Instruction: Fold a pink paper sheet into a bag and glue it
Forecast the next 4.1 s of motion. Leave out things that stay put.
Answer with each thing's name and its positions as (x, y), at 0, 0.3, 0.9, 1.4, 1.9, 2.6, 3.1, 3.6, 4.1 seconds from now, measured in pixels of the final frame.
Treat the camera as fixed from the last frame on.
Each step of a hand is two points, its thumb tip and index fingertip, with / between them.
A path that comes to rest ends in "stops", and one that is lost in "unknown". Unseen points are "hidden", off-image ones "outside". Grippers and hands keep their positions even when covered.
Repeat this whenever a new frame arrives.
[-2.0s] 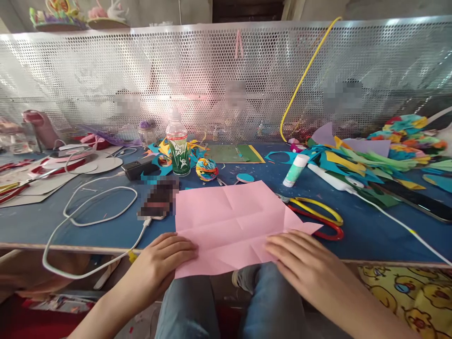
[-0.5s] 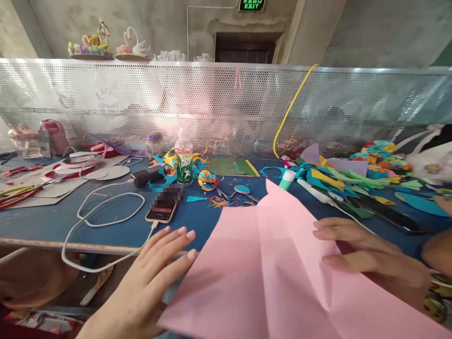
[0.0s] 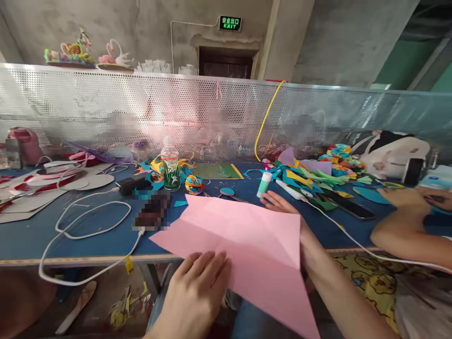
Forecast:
pink paper sheet: (244, 247) (218, 247) (254, 283) (246, 273) (244, 272) (247, 274) (248, 273) (249, 276) (251, 276)
left hand: (226, 280)/(234, 266) (238, 276)/(244, 266) (260, 287)/(248, 263) (229, 230)/(224, 216) (223, 217)/(228, 210) (224, 219)/(230, 212) (223, 218)/(227, 208) (228, 218)/(232, 216) (237, 223)/(231, 214)

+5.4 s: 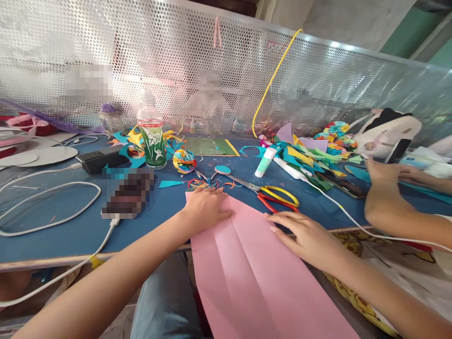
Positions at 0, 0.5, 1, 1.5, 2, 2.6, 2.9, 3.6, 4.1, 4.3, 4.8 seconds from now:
pink paper sheet: (251, 269) (254, 265) (220, 245) (205, 246) (185, 251) (182, 253) (183, 253) (185, 253) (185, 254) (185, 255) (180, 256)
left hand: (233, 212)/(228, 195) (226, 222)/(219, 195) unknown
right hand: (273, 226)/(265, 219) (256, 207)/(251, 211) (263, 206)/(259, 187) (248, 201)/(245, 174) (236, 206)/(230, 198) (245, 211)/(232, 210) (245, 213)/(232, 211) (246, 213)/(233, 213) (244, 212)/(232, 212) (242, 211)/(230, 212) (245, 211)/(229, 216)

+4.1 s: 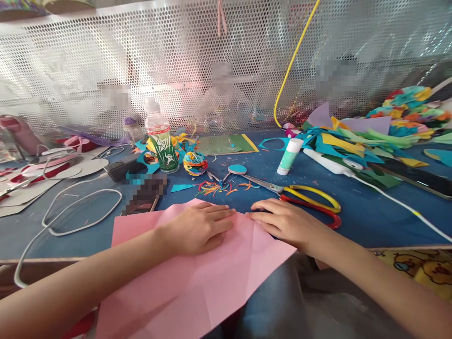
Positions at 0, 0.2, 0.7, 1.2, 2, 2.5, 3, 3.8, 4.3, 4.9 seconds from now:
pink paper sheet: (191, 264) (191, 265) (187, 265) (191, 261) (210, 260) (225, 217) (229, 224) (229, 228) (231, 235) (232, 236)
left hand: (224, 236)/(237, 227) (225, 235)/(238, 228) (217, 219)/(222, 215) (204, 228)/(200, 204) (170, 224)/(179, 204) (192, 194)/(194, 185) (178, 204)/(200, 196) (191, 230)/(205, 210) (197, 235)/(209, 208) unknown
right hand: (259, 220)/(246, 218) (257, 218)/(243, 219) (261, 218)/(242, 223) (267, 216)/(251, 223) (251, 214)/(241, 211) (257, 194)/(253, 189) (268, 189)/(243, 188) (268, 217)/(250, 205) (271, 218)/(245, 213) (270, 219)/(246, 213)

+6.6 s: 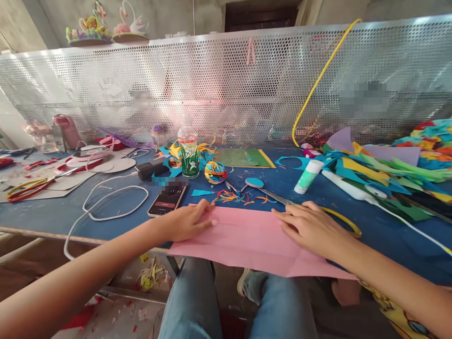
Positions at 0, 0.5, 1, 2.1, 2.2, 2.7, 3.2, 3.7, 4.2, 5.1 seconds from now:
pink paper sheet: (246, 238) (245, 236) (245, 241) (247, 249) (247, 247) (249, 232) (245, 248) (244, 269) (243, 266) (245, 281)
left hand: (214, 223)/(213, 214) (200, 220)/(199, 207) unknown
right hand: (282, 219)/(272, 213) (293, 221)/(290, 219) (295, 224)/(292, 221) (297, 230)/(291, 222) (300, 221)/(294, 221) (294, 201)/(296, 194) (289, 220)/(290, 198) (245, 202)/(241, 199) (263, 211)/(266, 210) (287, 229)/(268, 232)

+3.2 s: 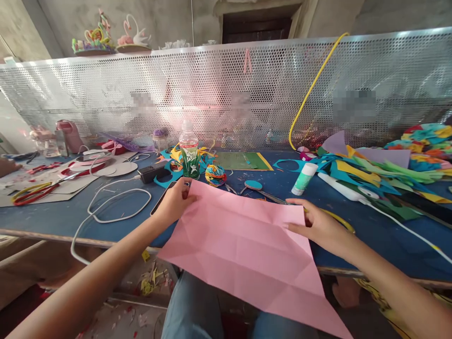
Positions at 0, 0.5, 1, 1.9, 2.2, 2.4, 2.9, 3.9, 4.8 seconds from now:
pink paper sheet: (246, 247) (244, 266) (243, 265) (246, 278) (246, 279) (247, 277) (248, 278) (247, 279) (245, 252)
left hand: (200, 196)/(195, 184) (227, 205)/(234, 178) (208, 203)/(205, 203) (217, 239)/(229, 232) (217, 239)/(227, 232) (223, 235)/(227, 233) (230, 230)/(238, 222) (213, 239)/(212, 213) (216, 194)/(207, 182)
right hand: (287, 220)/(287, 199) (245, 202)/(241, 201) (263, 212)/(265, 211) (285, 228)/(267, 231) (287, 232)/(268, 237) (286, 230)/(267, 236) (275, 237)/(270, 237) (277, 236)/(263, 219) (273, 205)/(269, 205)

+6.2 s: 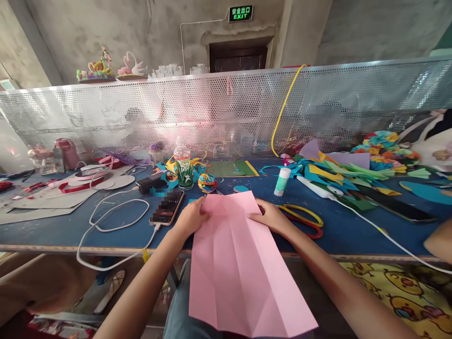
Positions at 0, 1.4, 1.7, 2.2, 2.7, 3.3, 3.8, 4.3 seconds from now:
pink paper sheet: (239, 256) (244, 276) (239, 271) (239, 269) (239, 271) (238, 271) (241, 270) (230, 263)
left hand: (208, 213)/(207, 199) (217, 215)/(218, 214) (220, 212)/(221, 211) (222, 215)/(229, 217) (219, 221)/(227, 219) (222, 221)/(224, 223) (215, 217)/(222, 214) (210, 213)/(215, 202)
right hand: (249, 213)/(244, 203) (244, 217)/(239, 209) (240, 214)/(241, 213) (244, 214)/(232, 216) (244, 219)/(235, 218) (238, 219)/(235, 222) (250, 224)/(242, 214) (251, 221)/(246, 204)

